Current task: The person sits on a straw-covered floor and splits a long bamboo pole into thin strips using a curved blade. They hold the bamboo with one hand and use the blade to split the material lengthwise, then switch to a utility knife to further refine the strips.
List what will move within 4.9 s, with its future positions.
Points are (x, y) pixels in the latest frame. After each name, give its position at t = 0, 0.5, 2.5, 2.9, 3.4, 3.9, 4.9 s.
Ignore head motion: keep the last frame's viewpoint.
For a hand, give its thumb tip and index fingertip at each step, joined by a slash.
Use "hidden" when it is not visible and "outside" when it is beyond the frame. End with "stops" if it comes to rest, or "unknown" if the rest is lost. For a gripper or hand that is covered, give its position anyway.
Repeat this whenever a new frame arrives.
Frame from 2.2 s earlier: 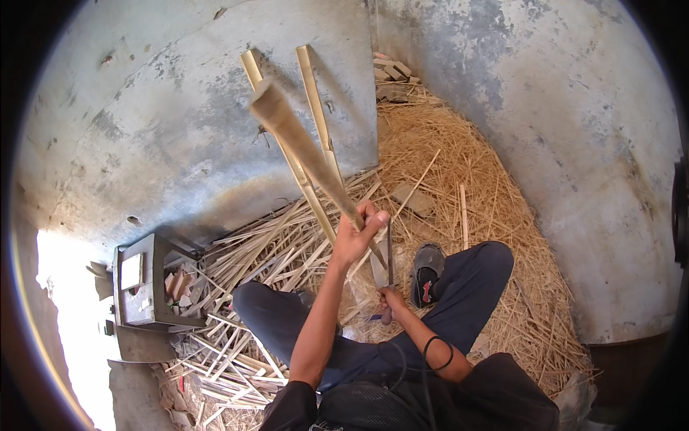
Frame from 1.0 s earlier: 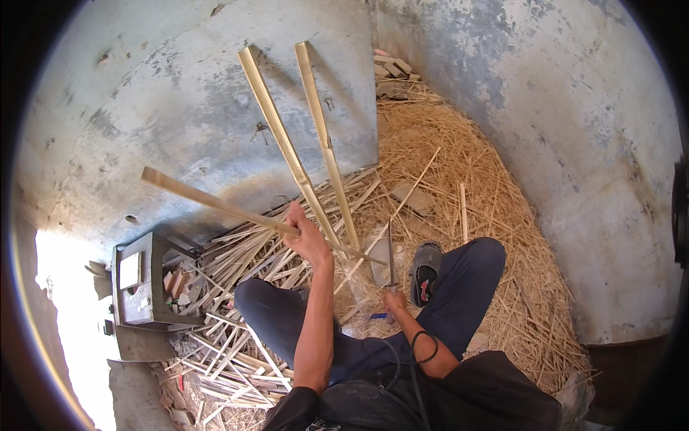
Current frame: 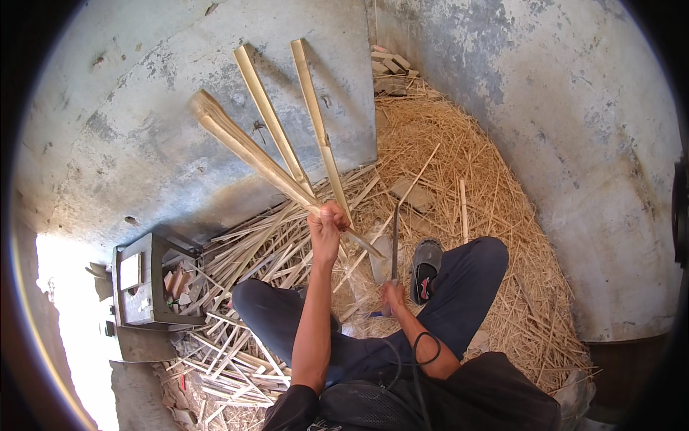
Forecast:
long split bamboo slat: (312, 205) (303, 217) (283, 230) (278, 238) (256, 266) (302, 298) (255, 299)
curved blade billhook: (394, 253) (403, 244) (401, 245) (397, 248) (392, 260) (390, 237) (422, 230)
left hand: (324, 205)/(336, 225) (316, 216)/(331, 234) (286, 217)/(304, 239) (281, 223)/(297, 245) (246, 258)/(269, 273) (186, 374)/(194, 373) (192, 315)/(229, 318)
right hand: (383, 283)/(385, 287) (389, 278)/(389, 281) (388, 282)/(389, 286) (388, 278)/(388, 284) (388, 288)/(391, 291) (409, 246)/(412, 247) (400, 257)/(401, 260)

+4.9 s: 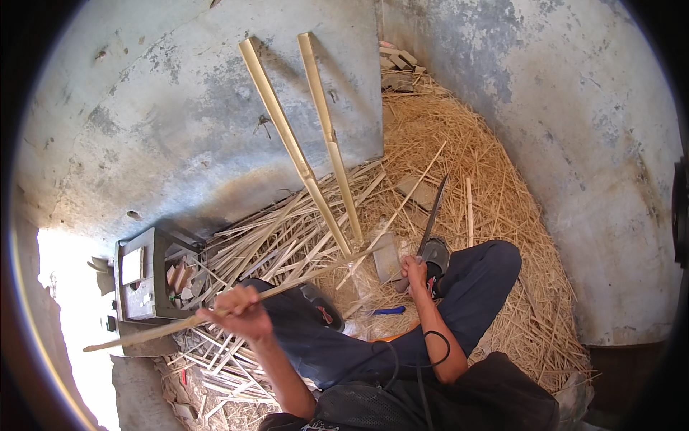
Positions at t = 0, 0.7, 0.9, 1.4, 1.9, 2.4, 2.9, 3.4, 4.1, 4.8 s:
long split bamboo slat: (258, 297) (316, 251) (328, 242) (337, 214) (344, 209) (340, 217) (310, 227) (318, 220) (335, 204) (344, 200)
curved blade billhook: (427, 228) (400, 242) (397, 243) (394, 249) (396, 253) (393, 274) (400, 253) (396, 267) (408, 247) (391, 255)
left hand: (194, 313)/(232, 316) (339, 237)/(354, 257) (355, 233)/(362, 247) (355, 201)/(360, 225) (366, 192)/(366, 219) (364, 202)/(364, 230) (330, 208)/(334, 238) (336, 200)/(339, 232) (353, 185)/(354, 217) (366, 184)/(364, 213)
right hand: (405, 255)/(405, 258) (388, 271)/(389, 275) (386, 271)/(387, 276) (385, 274)/(387, 282) (389, 277)/(392, 283) (392, 291)/(394, 296) (389, 282)/(391, 287) (390, 294)/(390, 298) (394, 277)/(395, 282) (385, 278)/(387, 284)

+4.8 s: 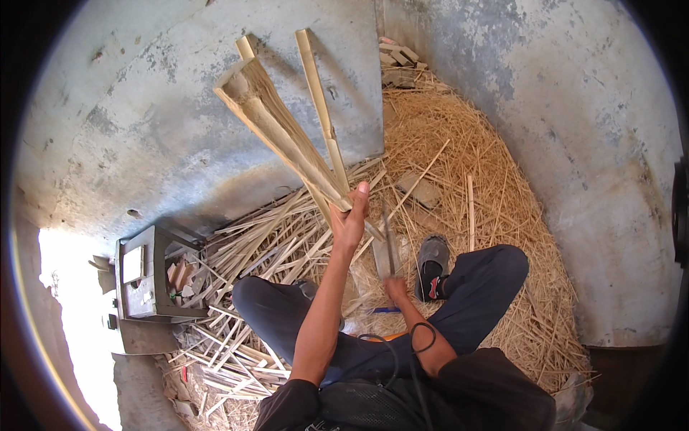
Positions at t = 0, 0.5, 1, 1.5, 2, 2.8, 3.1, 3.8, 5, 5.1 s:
long split bamboo slat: (340, 200) (321, 205) (309, 209) (301, 213) (305, 212) (307, 217) (301, 217) (282, 228) (276, 257) (276, 256)
curved blade billhook: (390, 253) (388, 256) (391, 263) (388, 255) (392, 251) (395, 265) (395, 249) (391, 267) (394, 273) (394, 272)
left hand: (362, 184)/(361, 213) (337, 187)/(340, 218) (328, 191)/(331, 220) (313, 190)/(322, 218) (323, 191)/(329, 220) (323, 195)/(331, 224) (315, 194)/(323, 222) (291, 204)/(303, 229) (167, 297)/(191, 313) (166, 298)/(190, 314)
right hand: (384, 277)/(386, 283) (386, 284)/(387, 288) (388, 288)/(389, 293) (384, 285)/(383, 289) (387, 279)/(388, 282) (389, 292)/(389, 297) (389, 280)/(389, 285) (390, 293)/(392, 295) (387, 323)/(391, 322) (387, 323)/(391, 322)

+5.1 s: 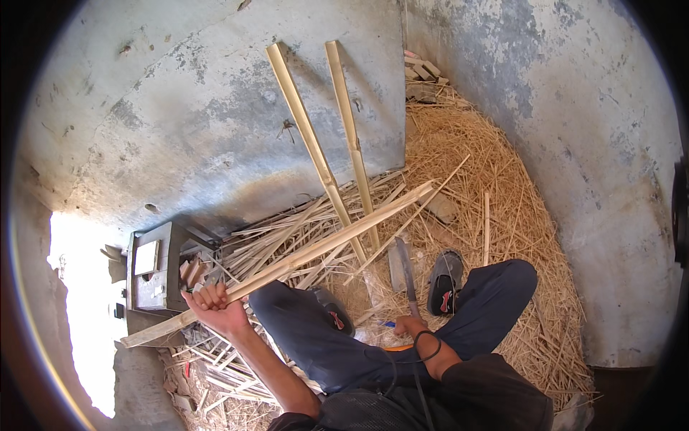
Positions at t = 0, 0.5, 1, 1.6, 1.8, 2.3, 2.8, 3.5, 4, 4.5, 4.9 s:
long split bamboo slat: (296, 260) (296, 260) (300, 257) (306, 270) (305, 274) (283, 288) (301, 273) (282, 224) (263, 191) (245, 152) (267, 146)
curved blade billhook: (409, 284) (409, 278) (393, 310) stops
blue utility knife: (390, 323) (390, 323) (442, 225) (458, 171) (456, 165) (453, 173) (441, 189) (459, 214) (426, 264) (449, 247) (423, 267)
left hand: (181, 292)/(205, 310) (180, 302)/(200, 318) (178, 314)/(197, 327) (185, 319)/(205, 332) (181, 321)/(201, 334) (176, 335)/(197, 346) (189, 330)/(209, 341) (215, 283)/(204, 261) (391, 253)/(377, 229) (368, 291)/(358, 259) (370, 331)/(370, 297)
right hand: (397, 334)/(402, 334) (395, 311)/(401, 301) (444, 225)/(440, 221) (438, 179)/(443, 174) (440, 179)/(444, 180) (445, 179)/(448, 180) (435, 169)/(426, 180) (446, 205)/(434, 205) (412, 255)/(406, 249) (443, 246)/(449, 238) (421, 272)/(412, 236)

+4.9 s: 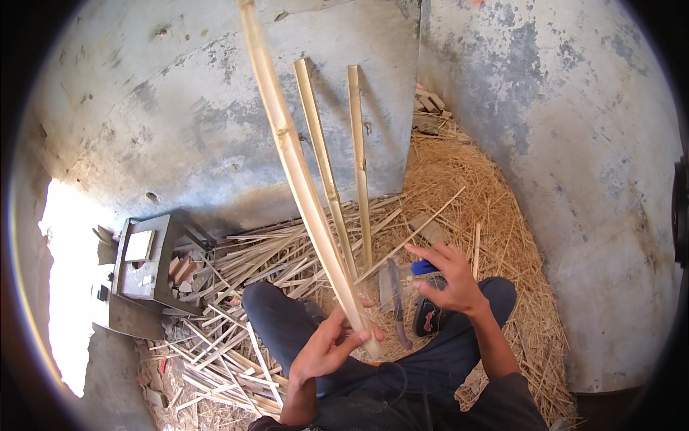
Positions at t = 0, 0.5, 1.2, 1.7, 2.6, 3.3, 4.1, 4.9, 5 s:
long split bamboo slat: (291, 151) (313, 144) (311, 144) (316, 156) (352, 174) (400, 164) (436, 191) (423, 179) (423, 179)
blue utility knife: (426, 266) (405, 293) (394, 285) (386, 216) (391, 274) (404, 262) (459, 224) (421, 275) (419, 274)
left hand: (367, 332)/(369, 301) (371, 336)/(374, 297) (364, 335)/(367, 298) (349, 338)/(358, 302) (330, 340)/(355, 316) (339, 322)/(369, 308) (344, 337)/(378, 327) (333, 331)/(374, 325) (334, 331)/(374, 326)
right hand: (417, 281)/(412, 248) (398, 307)/(395, 286) (392, 299)/(387, 273) (383, 228)/(387, 203) (390, 284)/(387, 261) (400, 272)/(404, 248) (451, 226)/(457, 212) (421, 283)/(419, 264) (419, 281)/(418, 262)

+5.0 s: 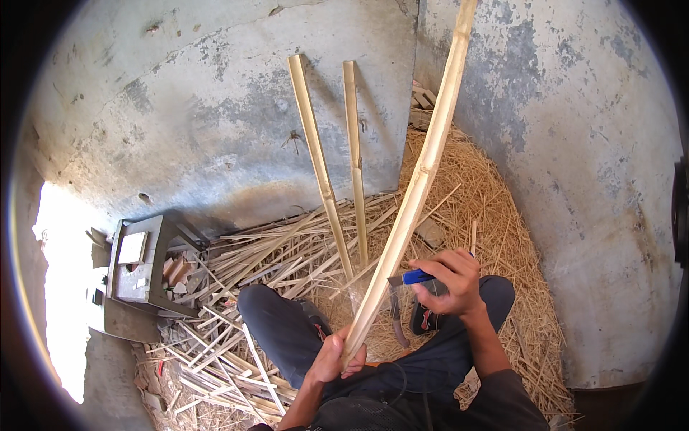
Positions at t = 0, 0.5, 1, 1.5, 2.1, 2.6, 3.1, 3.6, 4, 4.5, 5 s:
long split bamboo slat: (421, 178) (416, 178) (412, 177) (431, 194) (426, 194) (425, 199) (424, 198) (427, 198) (427, 197) (424, 202) (417, 201)
blue utility knife: (419, 276) (416, 289) (408, 292) (442, 237) (442, 226) (446, 219) (444, 217) (448, 217) (449, 216) (444, 220) (436, 219)
left hand: (332, 335)/(373, 328) (337, 333)/(373, 327) (362, 341)/(372, 324) (362, 353)/(371, 327) (338, 336)/(371, 329) (347, 339)/(369, 332) (345, 340)/(367, 331) (346, 340)/(366, 333) (349, 335)/(365, 328) (343, 331)/(364, 331) (338, 328)/(360, 333)
right hand: (419, 283)/(417, 264) (418, 297)/(415, 280) (408, 300)/(406, 283) (432, 244)/(438, 226) (435, 231)/(441, 213) (436, 225)/(444, 207) (436, 222)/(445, 204) (440, 221)/(450, 204) (440, 218)/(450, 202) (437, 223)/(447, 206) (433, 222)/(442, 207)

